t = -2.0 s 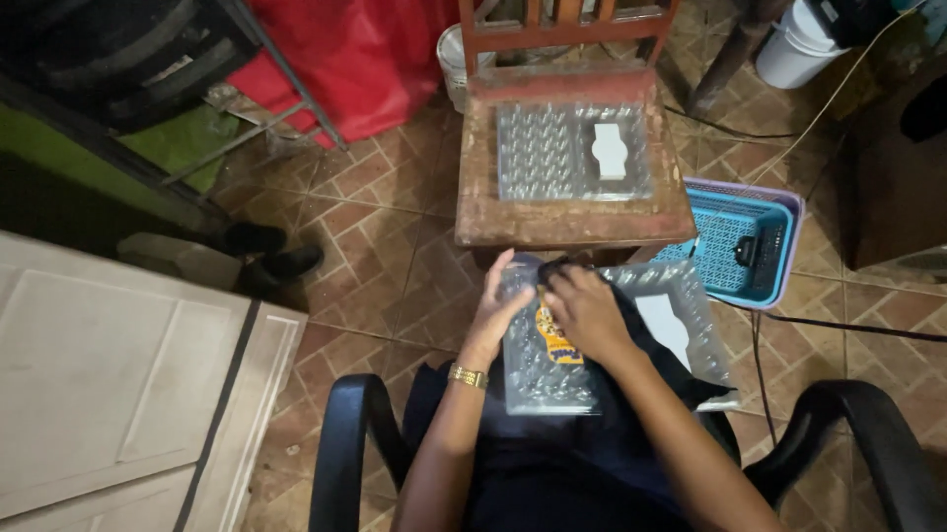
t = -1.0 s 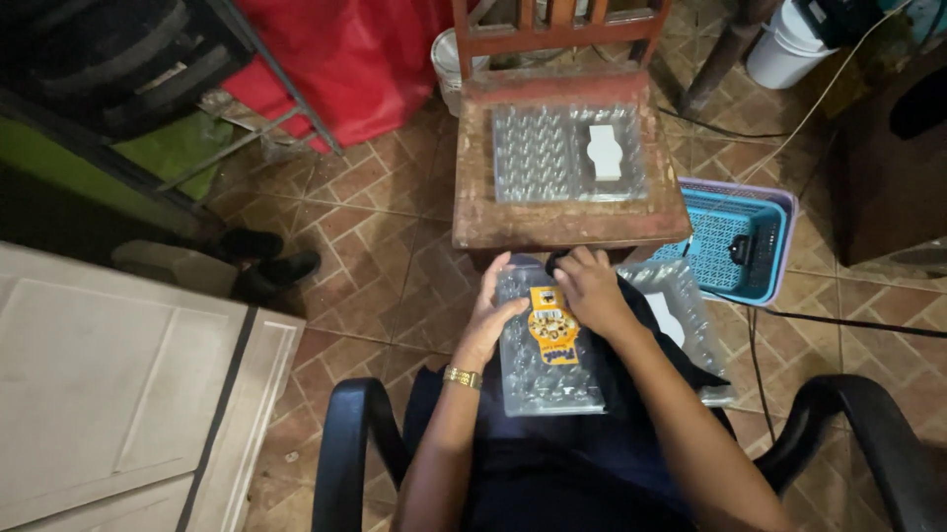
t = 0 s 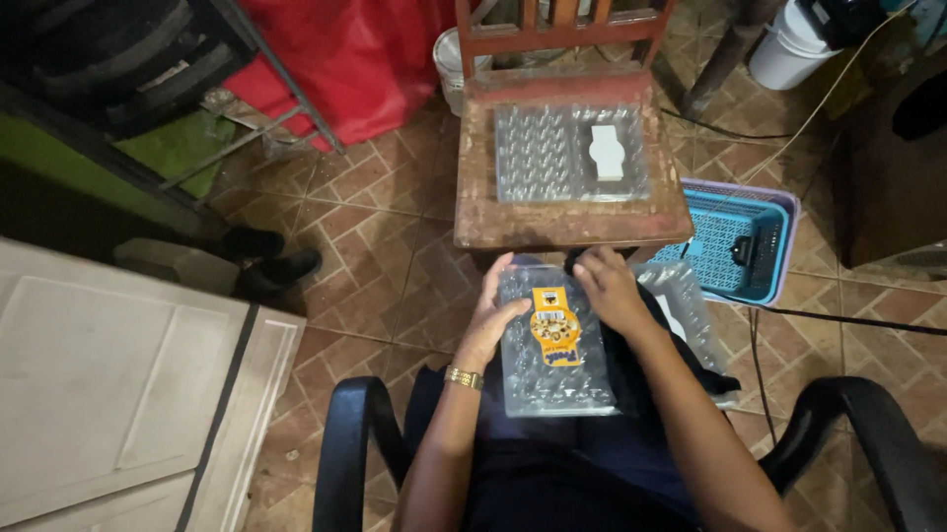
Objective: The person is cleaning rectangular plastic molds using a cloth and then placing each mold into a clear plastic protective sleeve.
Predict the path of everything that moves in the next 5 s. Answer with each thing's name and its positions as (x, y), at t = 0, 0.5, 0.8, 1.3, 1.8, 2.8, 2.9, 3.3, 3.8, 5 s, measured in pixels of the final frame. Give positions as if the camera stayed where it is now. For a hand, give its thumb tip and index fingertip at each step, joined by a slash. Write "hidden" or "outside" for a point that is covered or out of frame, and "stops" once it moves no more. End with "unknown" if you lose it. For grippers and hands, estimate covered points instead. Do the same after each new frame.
black cloth: (651, 332) (647, 328) (641, 322) (638, 332) (635, 324) (641, 356) (634, 371) (652, 352) (663, 369) (664, 366)
left hand: (534, 304)/(510, 255) (536, 304)/(513, 255) (535, 303)/(511, 254) (538, 305)/(513, 254) (537, 305)/(513, 254) (509, 282)/(509, 255) (509, 283)/(512, 257) (506, 282)/(495, 256) (502, 290)/(490, 287) (526, 313)/(486, 284)
right hand: (576, 268)/(574, 267) (562, 259)/(562, 263) (544, 281)/(545, 273) (568, 266)/(559, 268) (533, 271)/(532, 268) (560, 363)/(550, 340) (555, 406)/(532, 381) (563, 343)/(567, 308) (569, 348)/(595, 316) (609, 324)/(616, 300)

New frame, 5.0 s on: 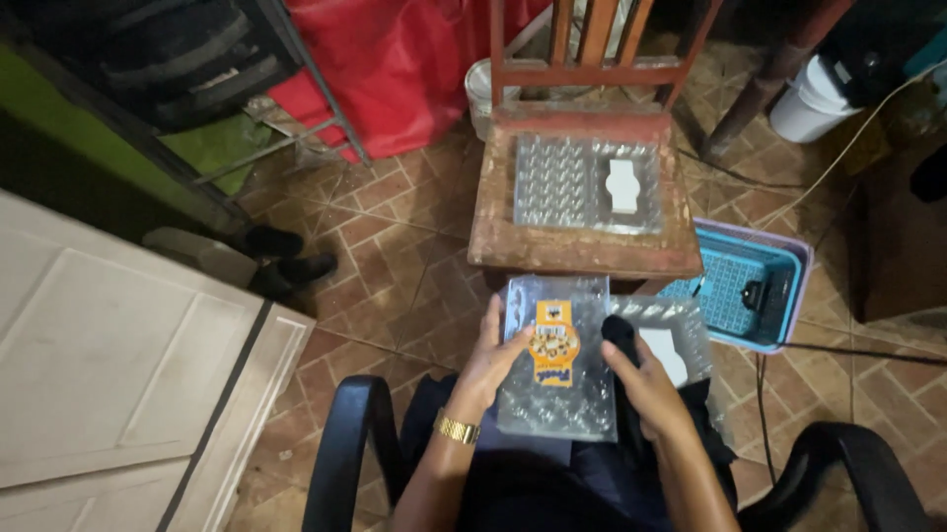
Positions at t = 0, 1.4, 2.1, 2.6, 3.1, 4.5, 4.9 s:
clear plastic mold with yellow label: (556, 355) (625, 315) (578, 324) (576, 347) (572, 339) (578, 344) (578, 346)
black cloth: (658, 392) (681, 402) (736, 443) (731, 427) (695, 412) (632, 374) (641, 369)
left hand: (528, 327)/(493, 297) (562, 321)/(550, 291) (526, 313)/(525, 290) (532, 320)/(533, 302) (527, 316)/(527, 296) (540, 313)/(534, 298) (542, 319)/(533, 310)
right hand: (608, 345)/(617, 323) (634, 352)/(635, 338) (794, 449)/(781, 421) (784, 406)/(769, 374) (728, 408)/(730, 377) (536, 376)/(552, 382) (553, 359)/(572, 373)

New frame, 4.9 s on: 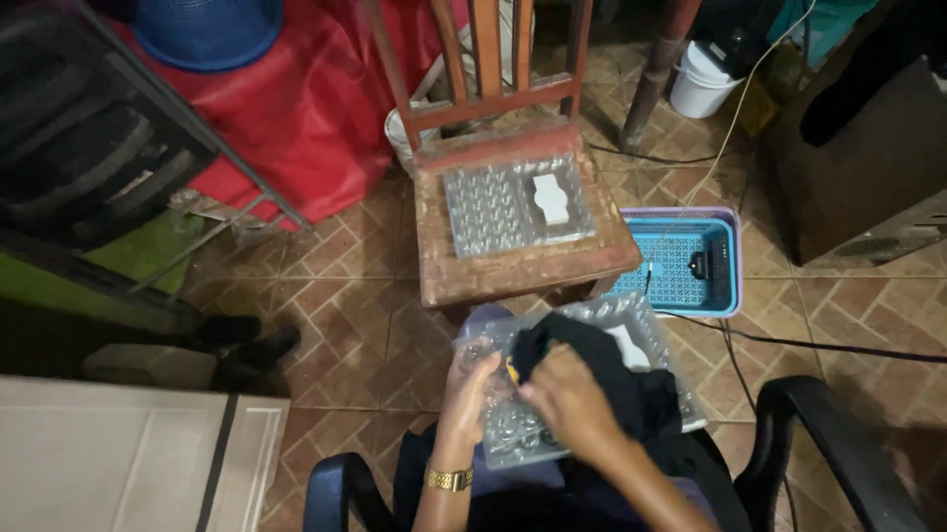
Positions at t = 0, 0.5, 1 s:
clear plastic mold with yellow label: (540, 369) (553, 367) (580, 339)
black cloth: (604, 377) (652, 382) (648, 406)
left hand: (500, 353)/(490, 345) (513, 350)/(494, 319) (462, 301)/(520, 270)
right hand: (521, 389)/(542, 397) (687, 321)/(675, 318) (651, 327)/(645, 326)

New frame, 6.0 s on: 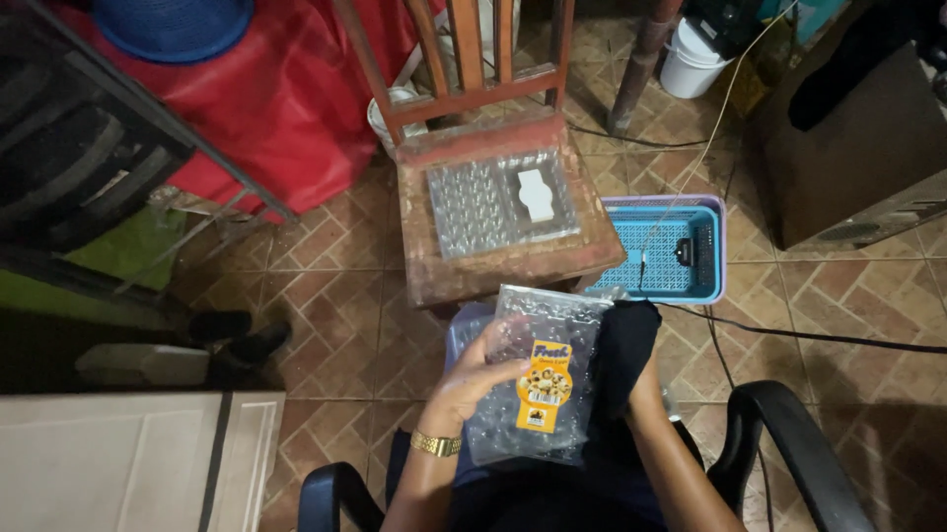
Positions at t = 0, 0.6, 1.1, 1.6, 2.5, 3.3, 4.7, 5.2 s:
clear plastic mold with yellow label: (543, 377) (536, 362) (526, 355) (503, 325) (483, 308) (492, 303) (491, 310) (494, 313)
black cloth: (621, 359) (609, 342) (595, 359) (589, 373) (587, 350) (587, 346) (598, 349) (585, 367)
left hand: (536, 367)/(515, 312) (536, 343)/(510, 310) (527, 331)/(501, 296) (485, 309)/(471, 284) (467, 286)/(449, 279) (465, 303)/(439, 301) (478, 301)/(452, 290) (479, 293)/(460, 273)
right hand: outside/(906, 408) (734, 332)/(708, 320) (607, 313)/(585, 299) (589, 353)/(583, 336) (572, 345)/(568, 323) (558, 338)/(554, 314) (582, 312)/(574, 287) (594, 333)/(585, 305)

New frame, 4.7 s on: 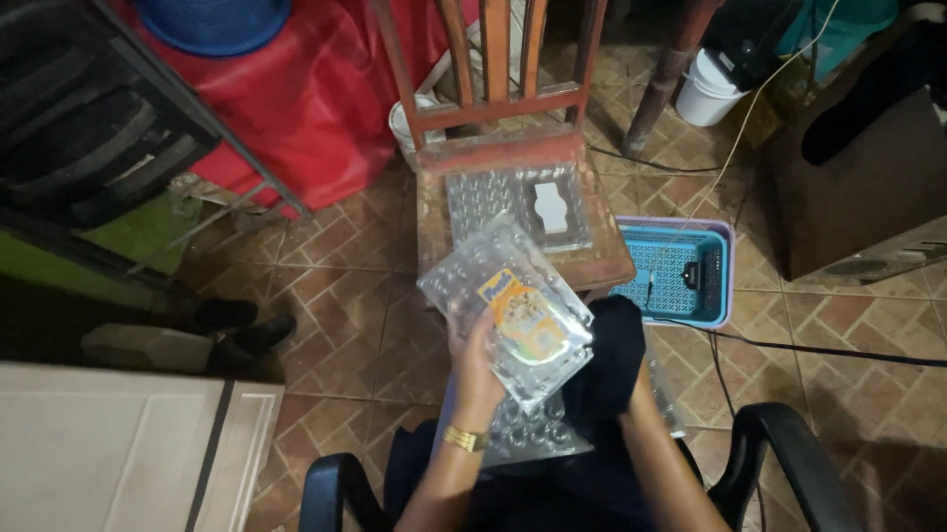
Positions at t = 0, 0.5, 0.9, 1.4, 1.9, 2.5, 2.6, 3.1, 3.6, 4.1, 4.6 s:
clear plastic mold with yellow label: (509, 310) (510, 314) (515, 323) (537, 356) (530, 351) (548, 326) (548, 325) (565, 303) (531, 291) (544, 315) (541, 331)
black cloth: (607, 359) (593, 376) (593, 371) (605, 369) (593, 376) (605, 369) (600, 372) (598, 372) (609, 370) (594, 356) (606, 351)
left hand: (497, 300)/(471, 288) (498, 293)/(480, 273) (507, 302)/(486, 281) (539, 337)/(521, 301) (532, 322)/(490, 283) (515, 333)/(508, 290) (518, 337)/(512, 290) (518, 341)/(520, 319) (524, 316)/(487, 299) (534, 349)/(510, 318) (532, 352)/(515, 323)
right hand: (593, 322)/(586, 297) (604, 343)/(596, 315) (597, 343)/(588, 314) (600, 344)/(591, 314) (590, 359)/(581, 326) (589, 358)/(578, 324) (588, 360)/(577, 325) (582, 359)/(572, 322) (591, 366)/(579, 326) (569, 361)/(569, 323) (577, 344)/(576, 308)

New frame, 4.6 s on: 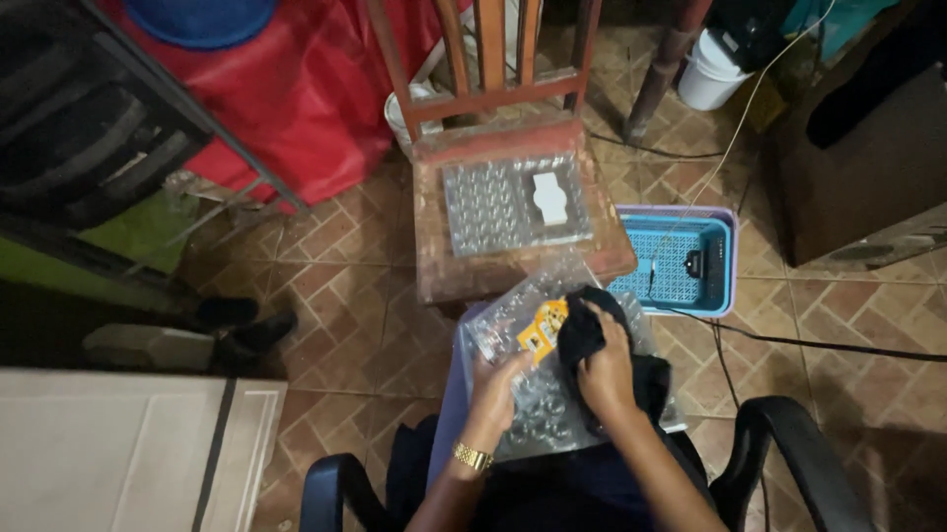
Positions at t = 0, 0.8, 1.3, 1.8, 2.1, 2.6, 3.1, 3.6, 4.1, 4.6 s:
black cloth: (607, 347) (594, 358) (597, 345) (606, 336) (590, 375) (604, 377) (616, 349) (616, 343) (612, 346) (625, 333)
right hand: (577, 341)/(575, 304) (545, 352)/(550, 315) (556, 334)/(556, 307) (585, 340)/(562, 303) (563, 386)/(529, 342) (585, 389)/(564, 341) (596, 364)/(577, 310) (586, 346)/(568, 299) (577, 349)/(564, 305) (609, 329)/(602, 284)

